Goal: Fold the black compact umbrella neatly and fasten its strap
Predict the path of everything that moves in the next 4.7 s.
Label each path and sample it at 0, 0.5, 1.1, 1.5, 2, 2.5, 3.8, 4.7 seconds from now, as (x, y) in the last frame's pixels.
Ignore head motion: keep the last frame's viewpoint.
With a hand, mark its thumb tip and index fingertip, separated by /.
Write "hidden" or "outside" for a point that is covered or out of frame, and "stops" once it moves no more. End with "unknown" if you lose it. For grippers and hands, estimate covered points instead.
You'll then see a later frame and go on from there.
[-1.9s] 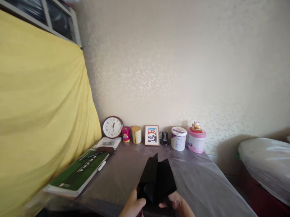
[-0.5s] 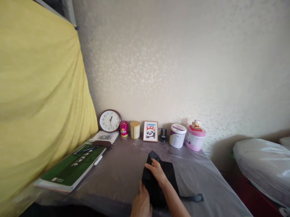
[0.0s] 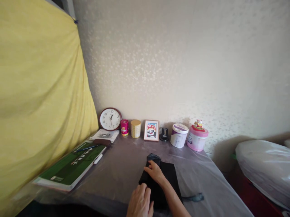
left hand: (149, 204)/(150, 191) (149, 200)/(154, 182) (145, 199)/(153, 181) (145, 216)/(151, 180) (144, 214)/(148, 179) (150, 214)/(149, 184) (157, 202)/(154, 180) (154, 196)/(153, 178)
right hand: (145, 167)/(146, 163) (148, 173)/(143, 173) (152, 155)/(150, 156) (174, 165)/(172, 164) (169, 175)/(168, 173) (150, 161)/(150, 159) (150, 169)/(145, 168) (171, 165)/(169, 163)

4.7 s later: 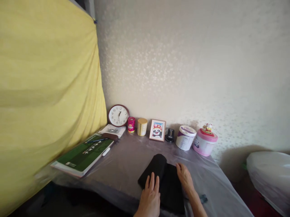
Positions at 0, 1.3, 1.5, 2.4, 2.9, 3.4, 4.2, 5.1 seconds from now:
black compact umbrella: (162, 179) (158, 178) (157, 179) (158, 177) (158, 177) (160, 180) (158, 180) (156, 177)
left hand: (159, 194)/(158, 177) (152, 209)/(153, 179) (151, 207)/(151, 183) (157, 198)/(157, 178) (157, 198)/(156, 177) (157, 200)/(154, 176) (148, 202)/(149, 174) (149, 201)/(147, 183)
right hand: (176, 167)/(174, 164) (154, 160)/(154, 161) (153, 162)/(154, 160) (154, 170)/(149, 168) (157, 154)/(154, 156) (179, 174)/(176, 176) (169, 166)/(168, 168) (151, 160)/(152, 157)

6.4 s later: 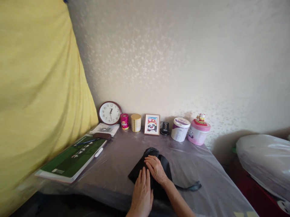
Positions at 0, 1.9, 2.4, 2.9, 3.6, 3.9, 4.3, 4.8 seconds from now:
black compact umbrella: (150, 172) (170, 174) (157, 171) (160, 174) (159, 174) (156, 176) (155, 176) (155, 173)
left hand: (147, 190)/(148, 171) (149, 192)/(147, 163) (148, 194)/(140, 168) (145, 199)/(148, 171) (146, 200)/(146, 171) (147, 201)/(146, 176) (146, 198)/(143, 179) (152, 193)/(153, 175)

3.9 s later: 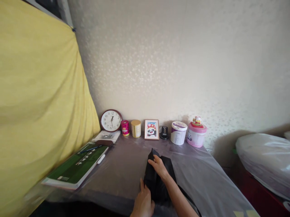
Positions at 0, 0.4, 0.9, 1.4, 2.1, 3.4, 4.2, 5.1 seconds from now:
left hand: (148, 204)/(147, 180) (147, 201)/(144, 183) (153, 196)/(154, 178) (151, 196)/(151, 176) (154, 197)/(150, 176) (147, 206)/(146, 177) (155, 191)/(153, 177) (154, 195)/(150, 174)
right hand: (148, 160)/(149, 160) (147, 163)/(147, 160) (145, 168)/(142, 172) (148, 160)/(145, 162) (172, 167)/(170, 167) (148, 159)/(148, 156) (145, 167)/(141, 169) (151, 152)/(148, 153)

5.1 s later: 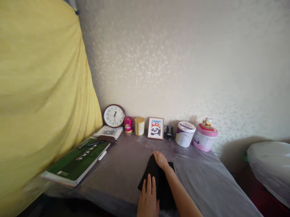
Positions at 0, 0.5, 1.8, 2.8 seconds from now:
left hand: (156, 201)/(153, 178) (156, 201)/(152, 178) (148, 208)/(151, 180) (155, 200)/(155, 186)
right hand: (154, 153)/(151, 154) (179, 170)/(176, 173) (158, 162)/(157, 159) (148, 166)/(145, 169)

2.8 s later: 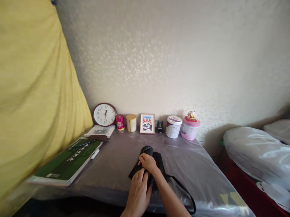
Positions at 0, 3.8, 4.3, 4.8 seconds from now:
left hand: (148, 184)/(148, 172) (149, 204)/(135, 185) unknown
right hand: (141, 157)/(139, 160) (148, 158)/(157, 151) (152, 158)/(155, 152) (151, 160)/(153, 155)

